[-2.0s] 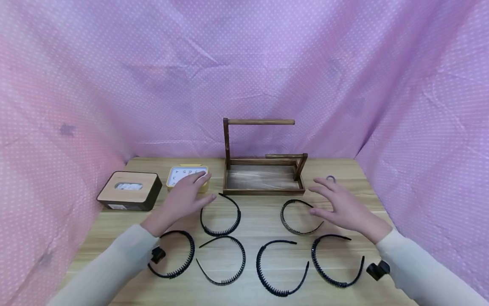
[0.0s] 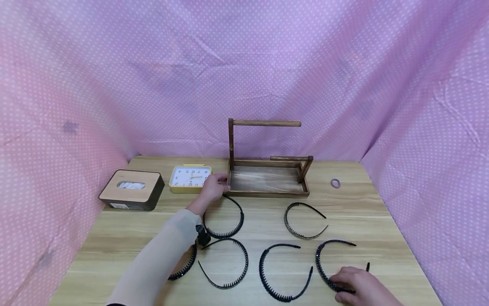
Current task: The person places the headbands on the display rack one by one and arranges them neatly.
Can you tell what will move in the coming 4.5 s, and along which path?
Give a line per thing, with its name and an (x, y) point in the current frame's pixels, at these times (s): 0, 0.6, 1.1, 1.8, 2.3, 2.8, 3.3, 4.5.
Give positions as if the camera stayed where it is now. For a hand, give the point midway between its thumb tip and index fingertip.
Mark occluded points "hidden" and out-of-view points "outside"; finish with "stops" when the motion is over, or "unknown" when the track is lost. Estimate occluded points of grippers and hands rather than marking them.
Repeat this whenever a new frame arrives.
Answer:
black toothed headband with rhinestones: (341, 265) (339, 255) (344, 236) (348, 164) (324, 135) (297, 127) (260, 130) (240, 133)
right hand: (331, 294) (336, 278) (355, 246) (362, 169) (331, 137) (300, 128) (261, 130) (240, 136)

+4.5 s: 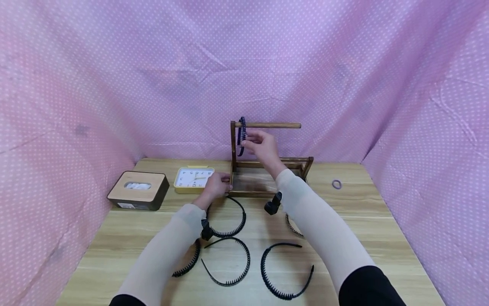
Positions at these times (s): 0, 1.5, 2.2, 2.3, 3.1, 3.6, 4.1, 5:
silver and black toothed headband: (294, 225) (294, 225) (307, 219) (307, 220) (308, 214) (318, 200) (328, 166) (298, 128)
right hand: (242, 137) (304, 236) (300, 240) (299, 240) (305, 227) (321, 207) (334, 178) (296, 135)

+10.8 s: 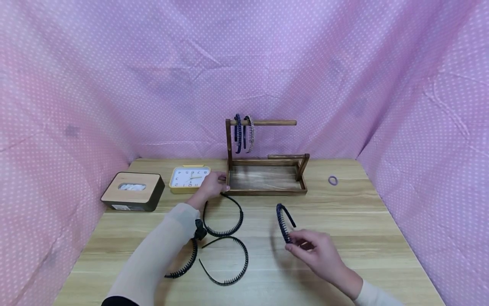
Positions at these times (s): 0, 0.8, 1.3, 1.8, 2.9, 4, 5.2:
thick black toothed headband: (285, 224) (307, 145) (297, 130) (267, 131) (258, 133) stops
right hand: (285, 245) (308, 156) (294, 135) (266, 136) (257, 137) (307, 165) (304, 184)

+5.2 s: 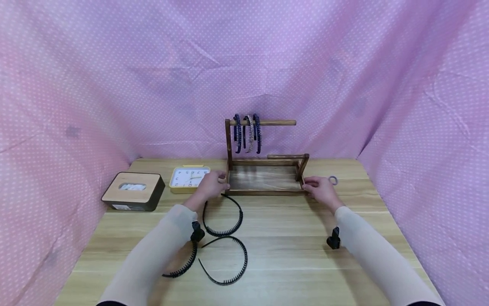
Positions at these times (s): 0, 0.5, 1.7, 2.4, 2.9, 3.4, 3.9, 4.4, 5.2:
wide black toothed headband: (183, 258) (183, 258) (174, 254) (179, 243) (214, 218) (255, 187) (267, 168) (286, 165) (300, 167)
left hand: (226, 180) (205, 202) (185, 276) (179, 264) (207, 240) (253, 198) (269, 172) (289, 163) (304, 165)

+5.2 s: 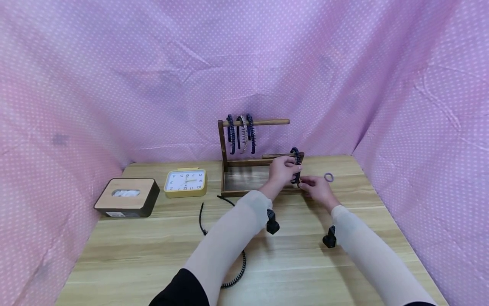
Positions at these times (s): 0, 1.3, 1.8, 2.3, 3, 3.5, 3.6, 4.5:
black toothed headband: (213, 211) (213, 211) (213, 211) (213, 211) (210, 220) (203, 223) (201, 225) (224, 206)
left hand: (299, 164) (286, 173) (223, 196) (206, 227) (202, 239) (202, 243) (202, 244) (220, 220)

